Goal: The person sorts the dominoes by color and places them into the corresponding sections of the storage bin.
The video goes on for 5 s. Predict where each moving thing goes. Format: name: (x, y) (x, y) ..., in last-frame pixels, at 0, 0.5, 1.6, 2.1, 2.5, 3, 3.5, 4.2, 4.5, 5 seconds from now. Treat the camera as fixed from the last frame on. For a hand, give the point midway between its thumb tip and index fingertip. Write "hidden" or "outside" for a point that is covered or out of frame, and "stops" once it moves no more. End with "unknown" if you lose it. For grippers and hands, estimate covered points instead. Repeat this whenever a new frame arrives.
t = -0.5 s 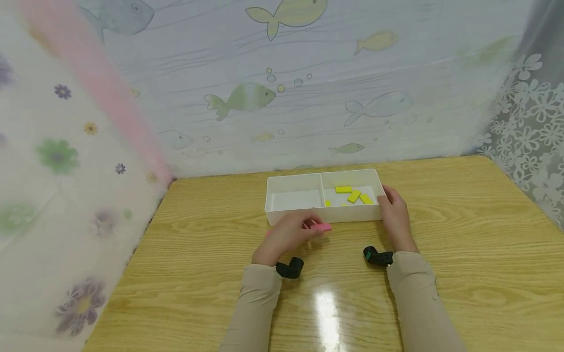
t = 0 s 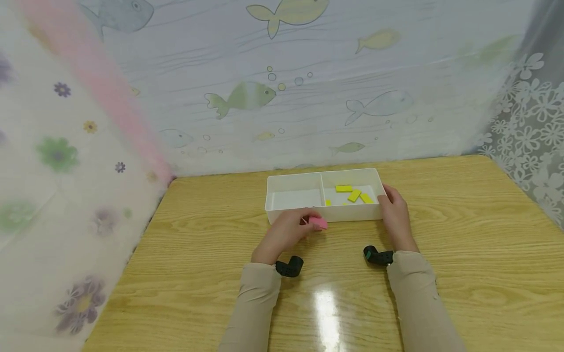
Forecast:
pink domino: (318, 223) (314, 216) (315, 210) (311, 205) (308, 199) (305, 197) (304, 199) (305, 202) stops
left hand: (319, 224) (312, 216) (310, 213) (307, 208) (303, 207) (302, 204) (302, 205) (304, 208) stops

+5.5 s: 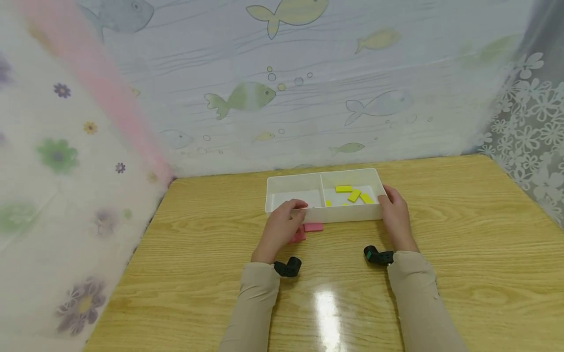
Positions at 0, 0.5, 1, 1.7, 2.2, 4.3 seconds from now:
left hand: (304, 209) (304, 209) (304, 207) (305, 208) (305, 209) (311, 224)

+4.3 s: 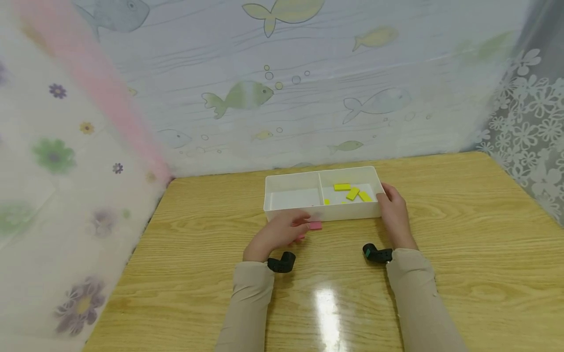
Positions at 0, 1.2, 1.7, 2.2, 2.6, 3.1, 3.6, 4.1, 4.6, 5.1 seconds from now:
pink domino: (314, 225) (317, 229) (319, 232) (320, 236) (321, 232) (321, 237) (320, 237) (321, 234) (322, 228) (318, 220)
left hand: (310, 222) (316, 233) (313, 236) (316, 238) (318, 235) (312, 234) (313, 232) (315, 231) (317, 226) (313, 218)

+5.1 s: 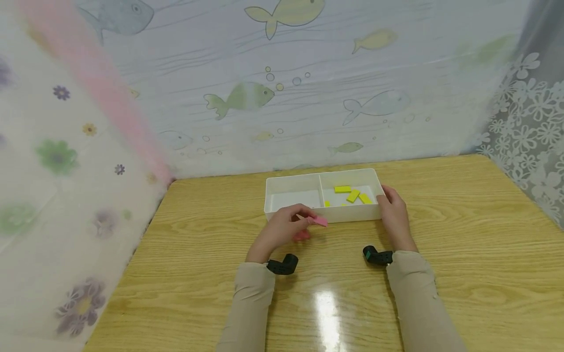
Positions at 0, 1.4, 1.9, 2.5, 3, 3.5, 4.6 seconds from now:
pink domino: (318, 221) (303, 195) (301, 196) (300, 200) stops
left hand: (313, 219) (298, 198) (298, 198) (298, 201) (298, 202) (299, 202) (305, 213)

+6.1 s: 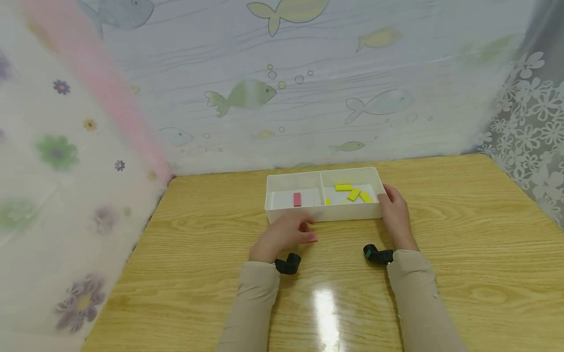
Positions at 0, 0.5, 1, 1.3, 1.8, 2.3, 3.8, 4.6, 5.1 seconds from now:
pink domino: (309, 239) (315, 240) (316, 238) (316, 239) (315, 238) (314, 245) (319, 226) (321, 211) (309, 196)
left hand: (312, 231) (319, 235) (317, 238) (316, 239) (314, 239) (312, 241) (317, 221) (314, 213) (304, 199)

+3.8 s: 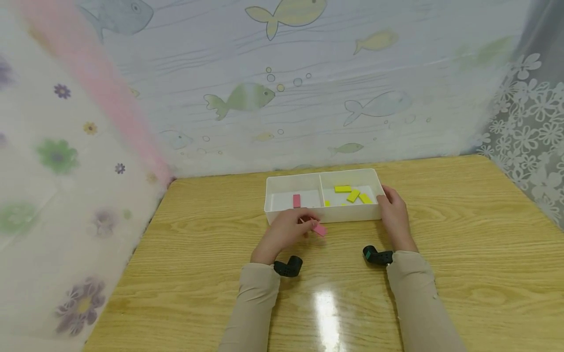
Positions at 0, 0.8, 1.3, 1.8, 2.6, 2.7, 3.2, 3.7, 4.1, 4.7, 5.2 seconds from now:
pink domino: (318, 228) (320, 212) (309, 198) (303, 201) (298, 195) (295, 194) (292, 195) (289, 197) (289, 197) (286, 197) (288, 203)
left hand: (316, 223) (313, 215) (303, 201) (298, 202) (294, 199) (293, 198) (290, 197) (290, 198) (290, 199) (287, 198) (285, 198)

